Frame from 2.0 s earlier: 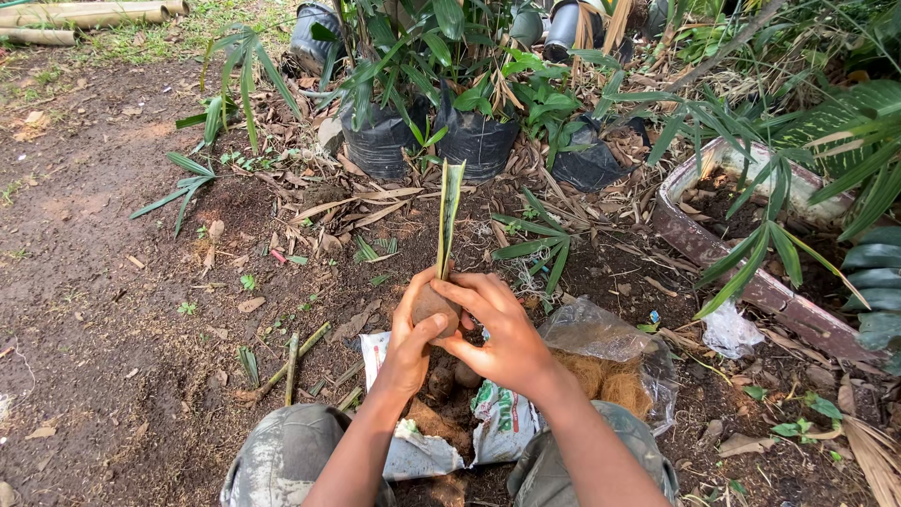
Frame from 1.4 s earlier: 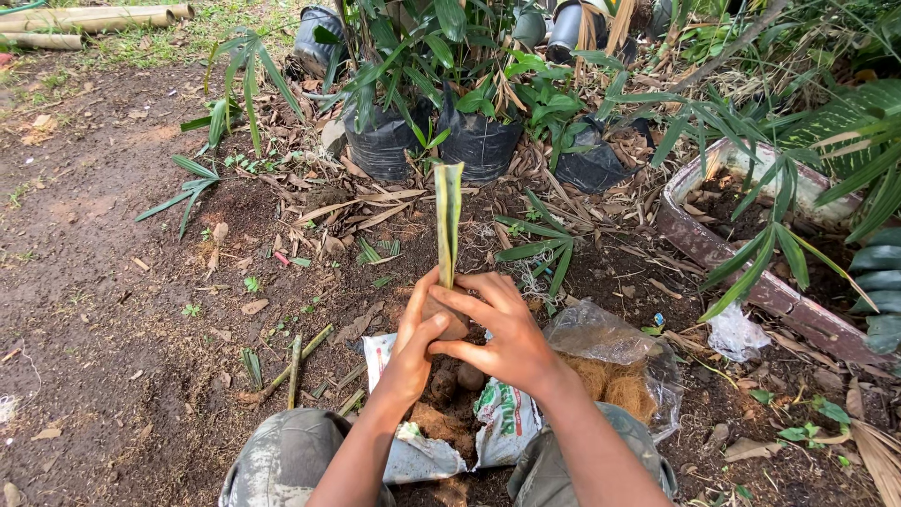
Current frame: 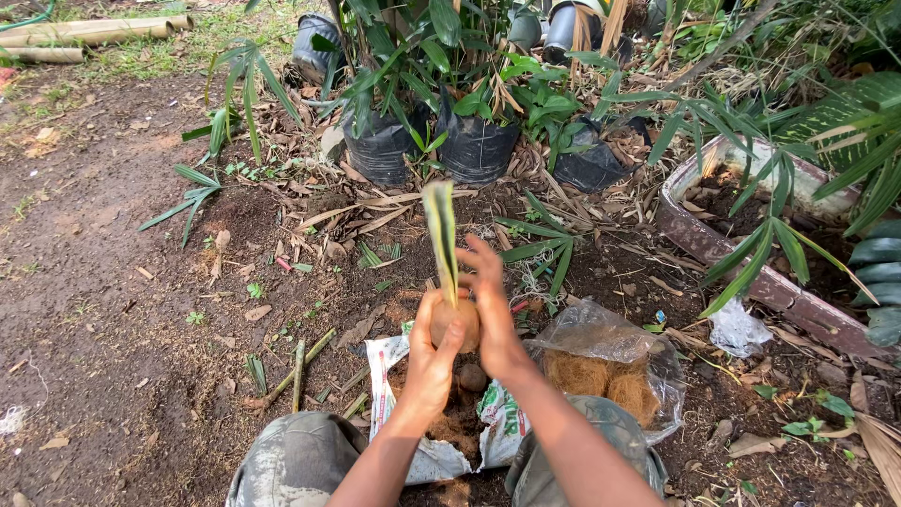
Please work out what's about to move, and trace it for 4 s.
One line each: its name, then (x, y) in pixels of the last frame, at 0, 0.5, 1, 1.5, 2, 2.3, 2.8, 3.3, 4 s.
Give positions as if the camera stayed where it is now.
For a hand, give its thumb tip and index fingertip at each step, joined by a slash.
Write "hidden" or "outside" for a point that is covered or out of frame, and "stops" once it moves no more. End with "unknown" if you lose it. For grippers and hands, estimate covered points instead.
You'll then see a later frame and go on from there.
snake plant cutting with soil ball: (449, 286) (471, 288) (436, 280) (458, 298) (442, 289) (418, 295) (439, 300) (440, 272) (432, 286)
left hand: (460, 321)/(462, 298) (433, 294)/(426, 257) (421, 297)/(444, 307) (417, 293)/(416, 265) (424, 296)/(457, 301) (390, 288)/(437, 306) (379, 295)/(397, 280) (437, 296)/(442, 283) (403, 294)/(433, 269)
right hand: (480, 276)/(470, 243) (503, 275)/(461, 290) (444, 293)/(474, 249) (487, 283)/(435, 310) (469, 280)/(458, 260) (468, 270)/(445, 258) (459, 297)/(411, 322) (443, 303)/(447, 286) (427, 365)/(428, 300)

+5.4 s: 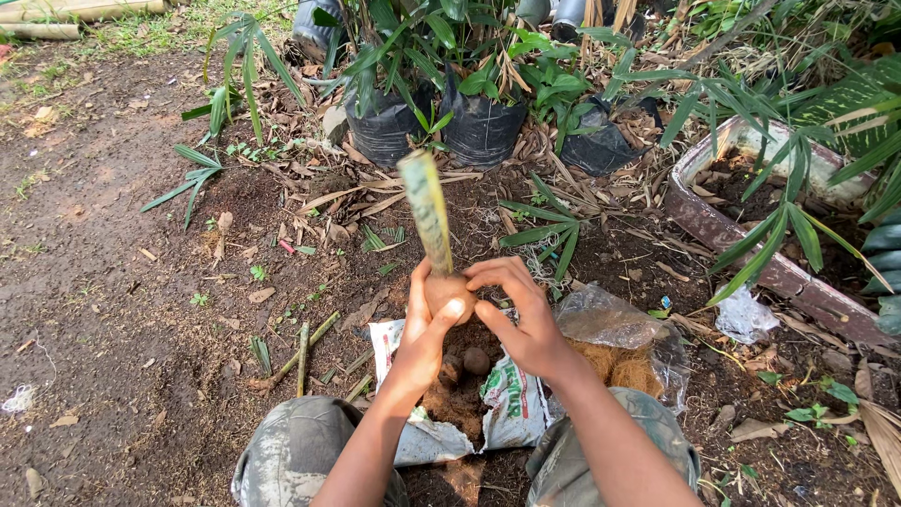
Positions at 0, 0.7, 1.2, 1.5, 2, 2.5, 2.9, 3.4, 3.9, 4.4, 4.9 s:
left hand: (455, 306)/(436, 256) (473, 316)/(445, 259) (475, 319)/(447, 264) (461, 309)/(443, 265) (455, 306)/(439, 265) (438, 300)/(453, 279) (443, 305)/(449, 275) (450, 311)/(461, 282) (461, 304)/(463, 272) (447, 298)/(458, 271) (445, 295)/(467, 279)
right hand: (474, 307)/(473, 287) (480, 299)/(485, 286) (487, 289)/(491, 284) (504, 270)/(502, 287) (494, 274)/(493, 261) (456, 343)/(452, 279) (454, 333)/(444, 288) (451, 344)/(433, 293) (457, 327)/(452, 274) (457, 323)/(452, 276) (442, 350)/(447, 269)

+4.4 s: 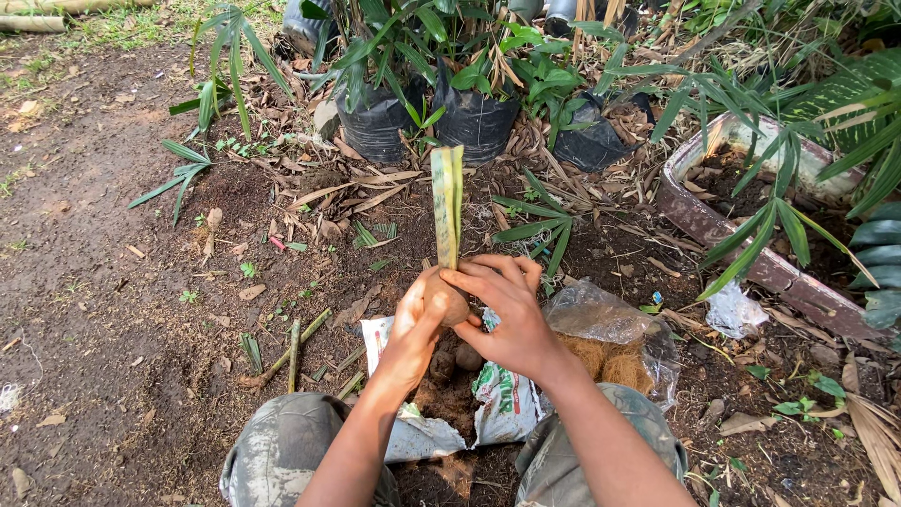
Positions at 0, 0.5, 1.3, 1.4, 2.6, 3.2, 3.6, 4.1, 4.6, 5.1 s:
snake plant cutting with soil ball: (448, 258) (453, 259) (452, 303) (451, 304) (433, 259) (436, 253) (447, 262) (443, 269) (436, 258) (435, 258)
left hand: (441, 296)/(453, 268) (439, 292)/(461, 276) (404, 280)/(399, 262) (405, 283)/(409, 266) (399, 279)/(435, 266) (405, 278)/(440, 262) (443, 298)/(419, 254) (415, 280)/(450, 277) (402, 286)/(422, 251) (404, 278)/(438, 255)
right hand: (451, 320)/(446, 273) (436, 347)/(441, 266) (488, 281)/(435, 301) (485, 277)/(436, 309) (428, 333)/(427, 274) (437, 325)/(431, 262) (448, 331)/(431, 274) (439, 352)/(426, 279) (437, 335)/(433, 267) (440, 339)/(436, 271)

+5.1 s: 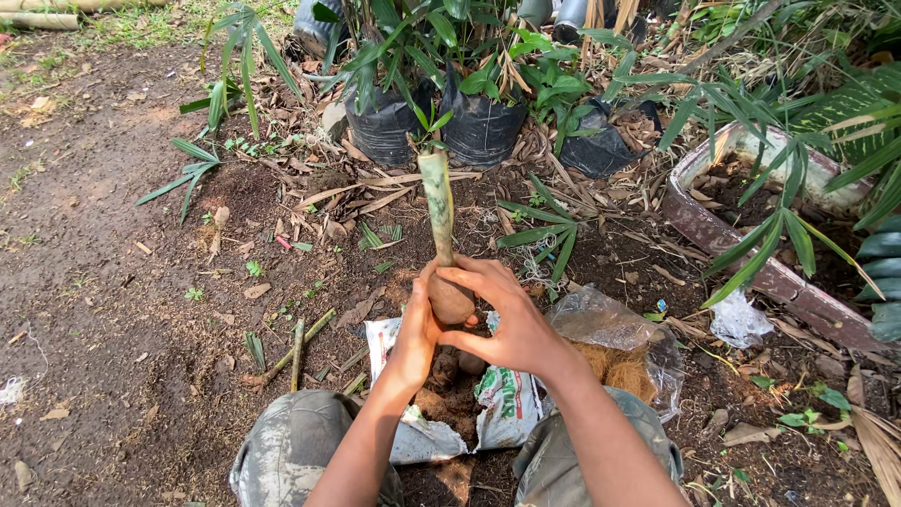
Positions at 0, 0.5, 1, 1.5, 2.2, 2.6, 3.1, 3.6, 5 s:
left hand: (413, 278)/(446, 257) (432, 284)/(453, 259) (449, 293)/(452, 254) (438, 292)/(436, 252) (434, 292)/(465, 274) (454, 302)/(463, 278) (419, 285)/(457, 273) (400, 285)/(443, 260) (446, 306)/(430, 251)
right hand: (449, 340)/(446, 272) (450, 339)/(449, 270) (452, 340)/(451, 275) (443, 351)/(444, 280) (450, 338)/(451, 275) (447, 338)/(448, 275) (486, 282)/(478, 247) (461, 290)/(449, 266) (459, 326)/(448, 270)

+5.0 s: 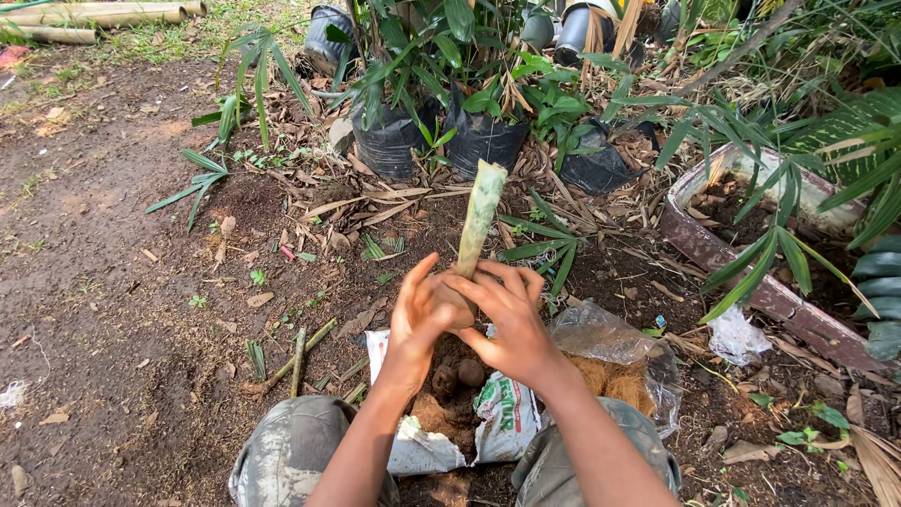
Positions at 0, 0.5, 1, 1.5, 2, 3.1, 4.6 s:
snake plant cutting with soil ball: (465, 268) (451, 275) (468, 269) (437, 264) (427, 266) (422, 268) (424, 274)
left hand: (447, 311)/(433, 259) (436, 303)/(464, 292) (446, 302)/(465, 283) (437, 291)/(454, 268) (401, 278)/(439, 266) (398, 283)/(436, 269) (402, 289)/(437, 273)
right hand: (459, 331)/(450, 277) (448, 346)/(446, 285) (451, 342)/(457, 281) (454, 291)/(466, 226) (484, 329)/(490, 312) (437, 390)/(435, 385) (433, 388)/(431, 375)

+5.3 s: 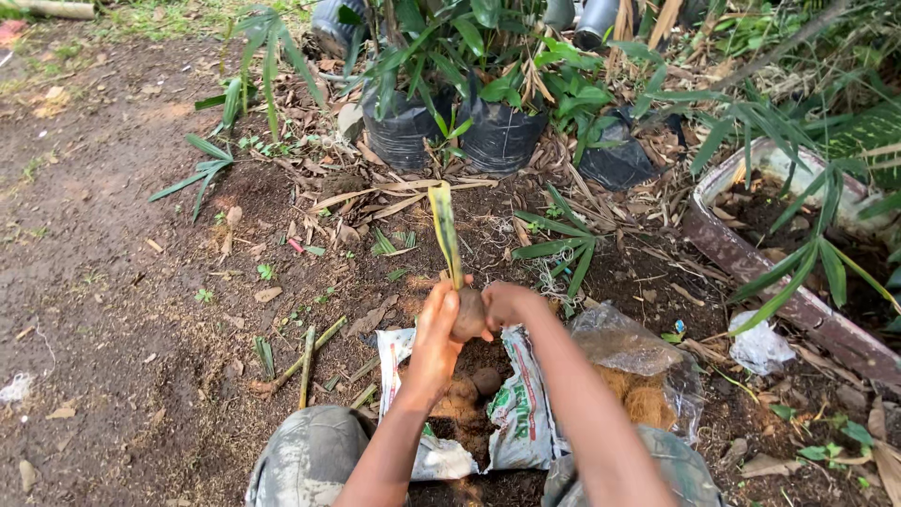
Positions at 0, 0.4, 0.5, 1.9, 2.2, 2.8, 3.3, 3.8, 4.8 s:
snake plant cutting with soil ball: (458, 282) (460, 281) (463, 283) (460, 299) stops
small lump of clay soil: hidden (511, 287) (513, 292) (506, 281) (503, 288) (493, 293) (489, 293) (487, 296) (529, 323)
left hand: (451, 295)/(473, 282) (457, 298)/(471, 279) (453, 299)/(467, 278) (479, 312)/(479, 315) (483, 314)/(485, 312) (482, 313)/(486, 311) (492, 313)/(491, 310) (480, 313)/(482, 310) (488, 311)/(475, 285)
right hand: (489, 318)/(483, 316) (498, 279)/(489, 276) (512, 285)/(503, 281) (515, 285)/(500, 267) (511, 296)/(498, 276) (502, 302)/(490, 281) (498, 297)/(487, 284) (500, 293)/(490, 285) (516, 296)/(508, 312)

